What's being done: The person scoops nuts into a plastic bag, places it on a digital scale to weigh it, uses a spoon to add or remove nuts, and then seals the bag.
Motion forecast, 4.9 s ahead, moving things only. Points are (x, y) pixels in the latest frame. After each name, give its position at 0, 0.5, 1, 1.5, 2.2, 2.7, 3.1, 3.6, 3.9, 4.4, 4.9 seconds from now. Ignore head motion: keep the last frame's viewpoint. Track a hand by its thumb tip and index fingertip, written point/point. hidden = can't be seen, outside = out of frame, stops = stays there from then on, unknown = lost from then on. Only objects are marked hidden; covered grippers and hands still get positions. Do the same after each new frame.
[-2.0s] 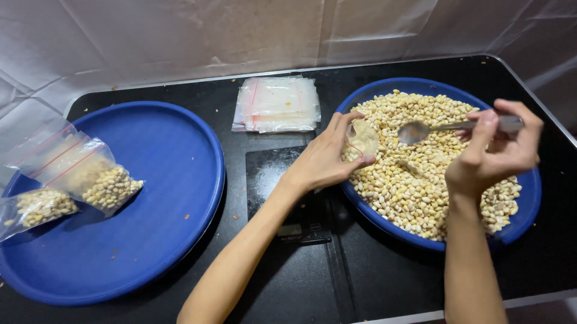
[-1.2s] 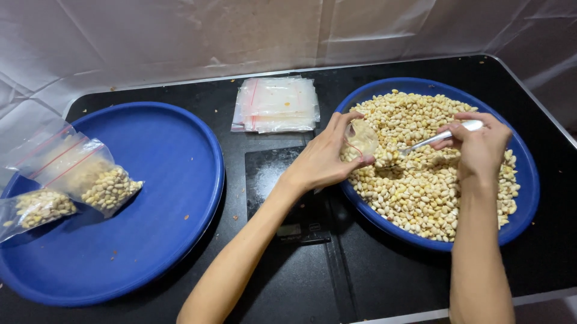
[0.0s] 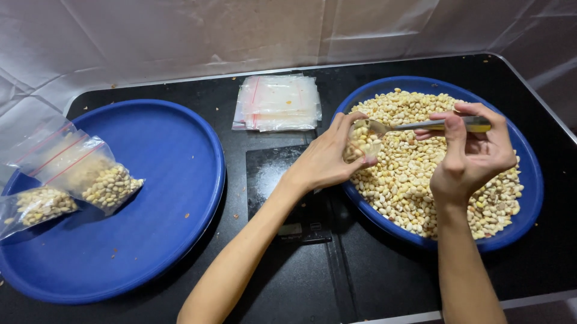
metal spoon: (426, 125) (449, 127) (413, 147) stops
clear zip bag of nuts: (362, 147) (360, 146) (354, 140) (349, 158) (306, 166) (291, 168) (290, 168) (287, 174) stops
left hand: (377, 159)/(367, 120) (376, 159)/(363, 129) (372, 149)/(361, 112) (372, 147)/(368, 93) (295, 178)/(291, 157) (274, 178)/(275, 166) (269, 175)/(272, 176) (270, 177)/(267, 168) (272, 181)/(267, 163) stops
right hand: (453, 109)/(455, 107) (482, 108)/(482, 98) (434, 118)/(455, 99) (327, 201)/(342, 149) (298, 193)/(305, 145) (288, 188)/(296, 158) (286, 187)/(294, 158) (283, 202)/(289, 159) (289, 201)/(297, 157) stops

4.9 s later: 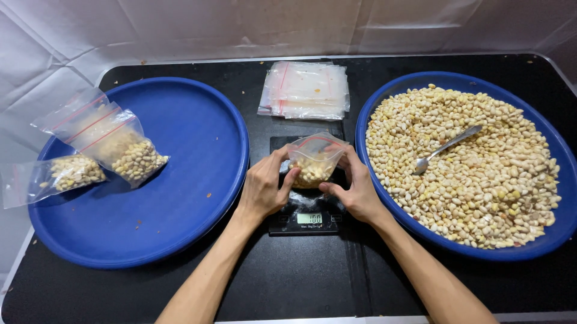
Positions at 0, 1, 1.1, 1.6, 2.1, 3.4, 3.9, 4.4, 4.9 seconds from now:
clear zip bag of nuts: (314, 164) (314, 164) (314, 164) (313, 164) (314, 168) (311, 171) (310, 172) (312, 173) (313, 176)
left hand: (298, 170)/(294, 152) (299, 170)/(294, 153) (299, 170)/(294, 153) (300, 171)/(296, 152) (296, 158)/(291, 153) (291, 159)/(289, 158) (294, 160)/(293, 157) (299, 162)/(297, 159) (301, 165)/(298, 161)
right hand: (315, 186)/(326, 150) (317, 185)/(329, 148) (317, 185)/(329, 149) (316, 185)/(329, 149) (343, 156)/(345, 152) (340, 155)/(340, 155) (342, 156)/(339, 156) (341, 159)/(340, 160) (339, 160)/(338, 164)

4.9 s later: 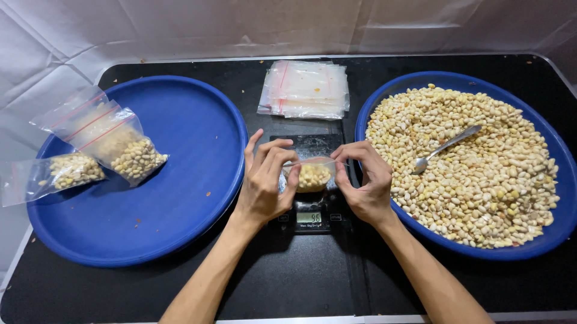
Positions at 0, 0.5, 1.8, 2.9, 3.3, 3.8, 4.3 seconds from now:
left hand: (300, 164)/(297, 160) (304, 166)/(303, 162) (314, 174)/(312, 169) (317, 177)/(317, 175) (318, 180)/(315, 167) (310, 205)/(296, 147) (311, 205)/(300, 151)
right hand: (338, 159)/(337, 163) (334, 162)/(333, 164) (325, 168)/(325, 169) (321, 174)/(321, 175) (330, 167)/(330, 177) (332, 189)/(343, 142) (329, 194)/(340, 144)

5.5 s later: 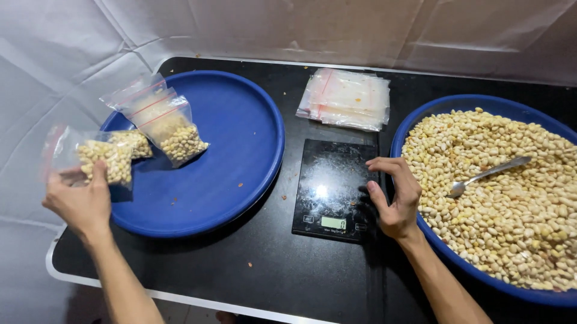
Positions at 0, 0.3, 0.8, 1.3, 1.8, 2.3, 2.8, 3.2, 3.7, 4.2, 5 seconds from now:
clear zip bag of nuts: (92, 158) (114, 145) (120, 154) (123, 163) stops
clear zip bag with red seal: hidden hidden hidden hidden (351, 97) (351, 97) (359, 182) (363, 179) (352, 162) (347, 170) (343, 174)
left hand: (98, 160)/(83, 171) (123, 144)/(93, 143) (130, 159)/(115, 160) (104, 145)/(61, 154) (323, 127)/(325, 116) (342, 118)/(344, 99) (335, 173)/(366, 165) (331, 182)/(341, 160) (341, 192)/(350, 169) (338, 187)/(343, 167) (352, 215)/(367, 174)
right hand: (370, 182)/(371, 171) (371, 182)/(370, 172) (369, 183)/(367, 177) (368, 181)/(366, 176) (368, 179)/(367, 178) (366, 179)/(366, 178) (392, 164)/(392, 167) (399, 160)/(398, 160) (346, 189)/(346, 190) (365, 182)/(364, 190) (368, 186)/(358, 196)

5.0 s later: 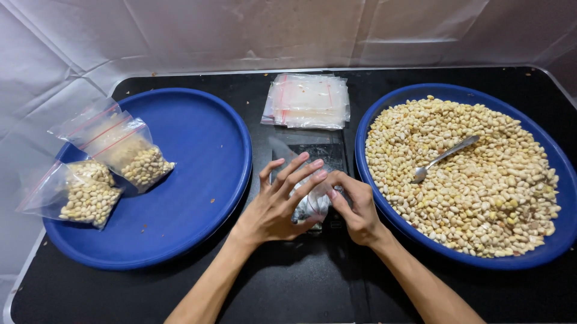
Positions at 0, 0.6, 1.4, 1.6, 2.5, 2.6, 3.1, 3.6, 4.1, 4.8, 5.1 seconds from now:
clear zip bag with red seal: (304, 177) (296, 184) (310, 189) (308, 190) (317, 184) (311, 190) (313, 185) (316, 179) (306, 179) (309, 187) (309, 183)
left hand: (322, 214)/(327, 174) (317, 204)/(311, 158) (278, 196)/(294, 160) (280, 200)/(299, 167) (288, 193)/(301, 184) (301, 204)/(310, 169) (292, 197)/(311, 169) (294, 202)/(297, 163) (280, 172)/(279, 136) (328, 200)/(310, 157) (322, 191)/(312, 152)
right hand: (329, 185)/(322, 196) (332, 191)/(329, 184) (336, 181)/(334, 189) (337, 180)/(336, 190) (349, 169)/(352, 179) (343, 177)/(344, 185) (344, 181)/(344, 187) (358, 168)/(361, 176) (344, 174)/(345, 180) (342, 187)/(322, 187) (386, 153)/(383, 132)

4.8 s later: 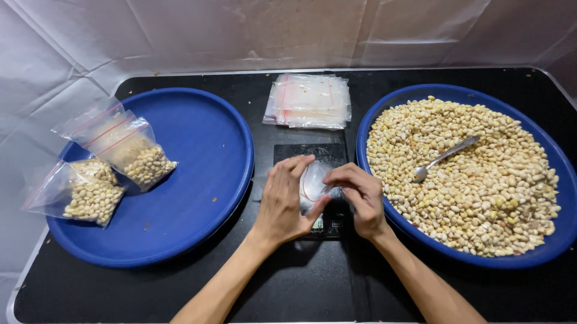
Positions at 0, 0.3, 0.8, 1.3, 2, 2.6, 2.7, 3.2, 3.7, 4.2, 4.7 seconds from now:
metal spoon: (444, 156) (444, 156) (453, 153) (489, 126) (535, 120) (521, 128) (509, 129) (475, 126) (526, 131) (510, 149) (497, 141)
clear zip bag with red seal: (311, 184) (311, 182) (359, 157) (386, 151) (390, 154) (401, 156) (402, 156) (404, 160) (401, 159) (403, 160) (405, 161)
left hand: (330, 198)/(312, 156) (324, 189)/(314, 151) (380, 169)/(378, 135) (391, 162)/(401, 130) (397, 164)/(399, 135) (416, 170)/(411, 132) (418, 169)/(413, 131) (421, 165)/(413, 135) (418, 169)/(412, 131) (420, 171)/(414, 134) (422, 176)/(414, 134)
right hand: (344, 185)/(324, 185) (387, 152)/(385, 131) (472, 139)/(478, 152) (526, 104)/(530, 106) (573, 117)/outside (558, 132)/outside (545, 132)/outside (499, 113)/(540, 99) (565, 129)/outside (545, 153)/outside (532, 143)/outside

